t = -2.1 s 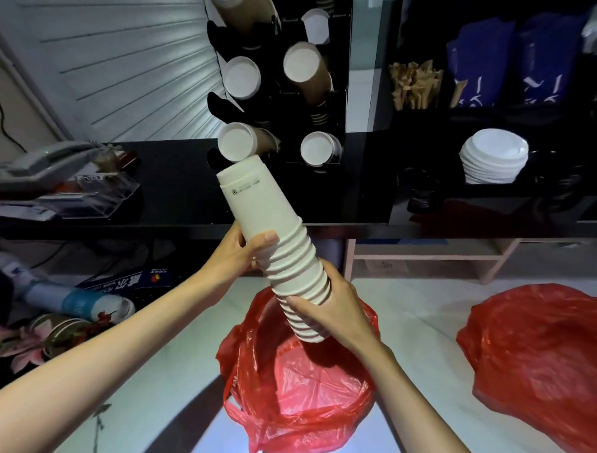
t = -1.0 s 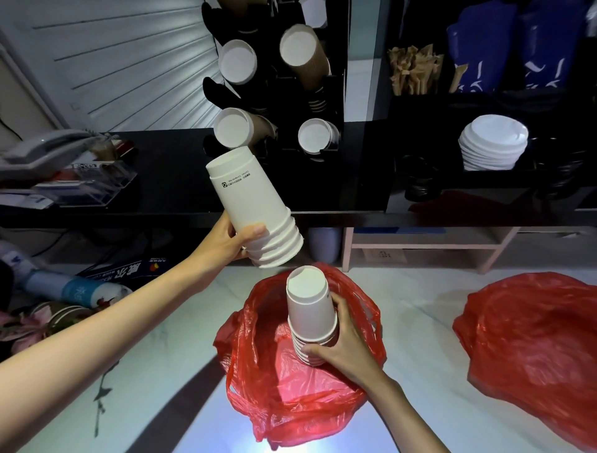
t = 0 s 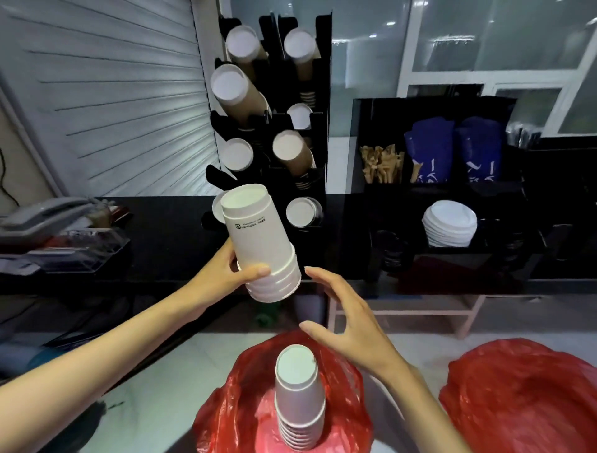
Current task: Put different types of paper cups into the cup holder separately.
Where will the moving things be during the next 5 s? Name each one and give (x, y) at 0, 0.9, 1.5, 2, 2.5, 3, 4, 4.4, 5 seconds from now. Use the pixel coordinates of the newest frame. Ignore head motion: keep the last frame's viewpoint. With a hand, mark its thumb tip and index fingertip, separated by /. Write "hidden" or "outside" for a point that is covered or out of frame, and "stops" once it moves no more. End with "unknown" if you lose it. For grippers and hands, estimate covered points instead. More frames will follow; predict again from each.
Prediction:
stack of white paper cups: (260, 243) (295, 165) (289, 185) (291, 195) (292, 199) (295, 198) (302, 211) (298, 210) (296, 210)
left hand: (273, 271)/(265, 229) (286, 164)/(279, 130) (282, 194)/(269, 149) (280, 207)/(277, 154) (286, 206)/(285, 160) (290, 204)/(285, 162) (294, 225)/(302, 186) (282, 230)/(287, 193) (271, 326)/(276, 296)
right hand: (302, 320)/(306, 267) (307, 165)/(307, 135) (297, 185)/(299, 158) (303, 194)/(303, 171) (306, 195)/(304, 176) (303, 191)/(302, 175) (306, 220)/(312, 196) (313, 239)/(313, 211) (312, 330)/(309, 303)

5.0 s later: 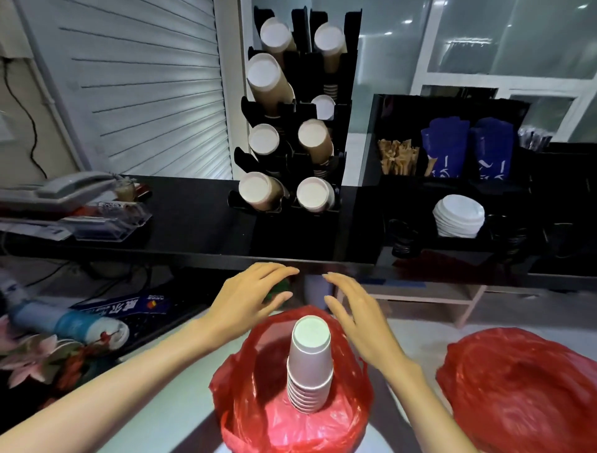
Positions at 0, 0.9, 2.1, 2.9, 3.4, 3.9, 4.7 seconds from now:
stack of white paper cups: (310, 362) (302, 358) (283, 252) (306, 76) (314, 50) (320, 53) (327, 61)
left hand: (292, 294)/(296, 268) (312, 361)/(313, 309) (270, 254)/(274, 197) (291, 73)/outside (309, 48)/outside (326, 50)/outside (337, 50)/outside
right hand: (327, 300)/(325, 278) (308, 387)/(326, 348) (315, 302)/(321, 264) (315, 133)/(337, 93) (322, 94)/(340, 53) (329, 99)/(343, 62) (341, 77)/(345, 62)

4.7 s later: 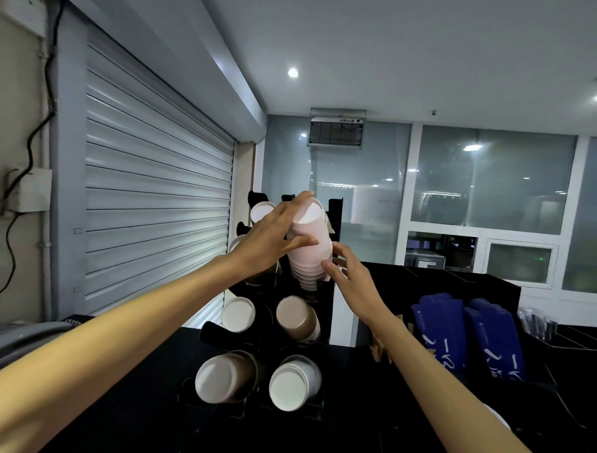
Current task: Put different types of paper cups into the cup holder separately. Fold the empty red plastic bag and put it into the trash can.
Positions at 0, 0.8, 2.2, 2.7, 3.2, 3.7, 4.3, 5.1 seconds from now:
stack of white paper cups: (310, 241) (312, 241) (313, 258) (310, 264) (305, 264) (305, 264) hidden hidden
left hand: (316, 241)/(311, 192) (319, 247)/(314, 192) (314, 270)/(312, 233) (309, 277)/(303, 237) (279, 352)/(291, 317) outside outside outside
right hand: (322, 262)/(326, 245) (329, 215)/(321, 216) (317, 256)/(322, 245) (314, 273)/(321, 249) (301, 350)/(303, 319) outside outside outside

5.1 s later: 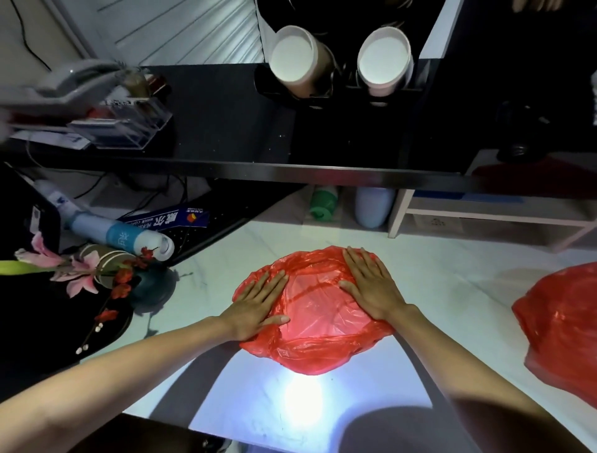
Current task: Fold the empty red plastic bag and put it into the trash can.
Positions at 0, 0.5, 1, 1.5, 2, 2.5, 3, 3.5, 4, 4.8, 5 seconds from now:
red plastic bag: (313, 308) (316, 315) (309, 331) (311, 344) (296, 358) (296, 379) (299, 381) (299, 366) (303, 367) (393, 390) (432, 398)
left hand: (289, 319)/(286, 275) (284, 310)/(283, 271) (264, 379)/(270, 322) (278, 389)/(283, 321) (249, 342)/(249, 337) (278, 334)/(301, 308) (271, 386)/(296, 335) (261, 380)/(287, 327) (259, 385)/(288, 327) (345, 404)/(377, 346) (382, 411)/(409, 350)
right hand: (342, 278)/(346, 248) (382, 270)/(395, 257) (368, 281)/(381, 281) (336, 307)/(343, 285) (297, 365)/(304, 336) (276, 389)/(278, 368) (294, 366)/(318, 334) (288, 366)/(314, 329) (298, 367)/(317, 329) (427, 417)/(440, 371) (471, 424)/(478, 377)

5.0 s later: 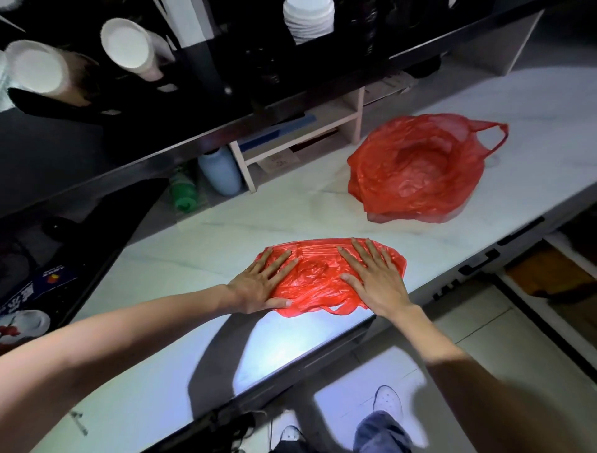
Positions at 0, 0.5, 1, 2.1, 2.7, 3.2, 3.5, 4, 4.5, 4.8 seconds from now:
red plastic bag: (325, 276) (343, 254) (338, 240) stops
red plastic bag: (417, 168) (417, 168) (417, 168) (419, 169) (412, 180) (411, 187) (414, 185) (430, 179) (436, 177) (431, 174)
left hand: (294, 304)/(297, 257) (311, 276)/(311, 236) (323, 225)/(326, 201) (413, 156)/(378, 138) (422, 159)/(378, 156) (415, 175)/(381, 163) (417, 172)/(382, 163) (429, 186)/(393, 165) (438, 198)/(382, 182) (424, 198)/(381, 175)
right hand: (346, 270)/(344, 244) (373, 252)/(364, 229) (365, 200)/(356, 188) (447, 129)/(426, 112) (433, 149)/(405, 138) (429, 160)/(409, 147) (432, 151)/(409, 144) (460, 128)/(452, 124) (466, 119)/(460, 105) (467, 131)/(452, 108)

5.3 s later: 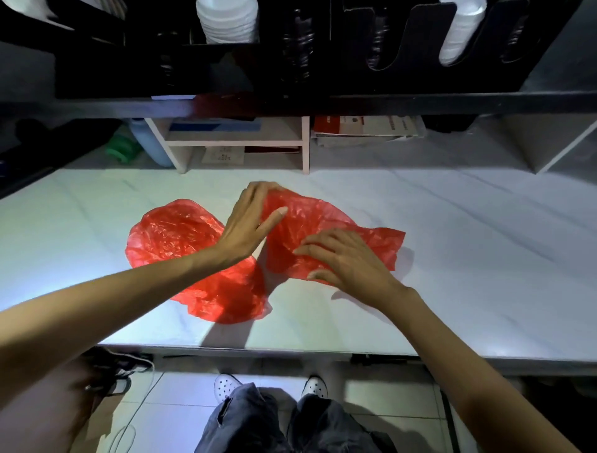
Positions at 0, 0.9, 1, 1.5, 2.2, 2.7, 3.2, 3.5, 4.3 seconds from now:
red plastic bag: (196, 257) (196, 257) (196, 257) (196, 257) (176, 281) (158, 308) (167, 295) (178, 280) (154, 303)
red plastic bag: (322, 237) (295, 243) (293, 243) (291, 242) (267, 264) (243, 270) (214, 266) (179, 243) (156, 282)
left hand: (283, 208)/(280, 196) (277, 253)/(273, 222) (274, 253)/(271, 222) (264, 241)/(263, 211) (178, 249)/(132, 213) (157, 286)/(131, 240) (150, 269)/(123, 233) (132, 253)/(120, 227) (134, 256)/(145, 236)
right hand: (307, 274)/(300, 250) (294, 254)/(302, 228) (292, 255)/(300, 230) (290, 228)/(301, 204) (252, 274)/(266, 221) (221, 288)/(241, 234) (199, 263)/(225, 224) (162, 236)/(194, 200) (147, 300)/(174, 259)

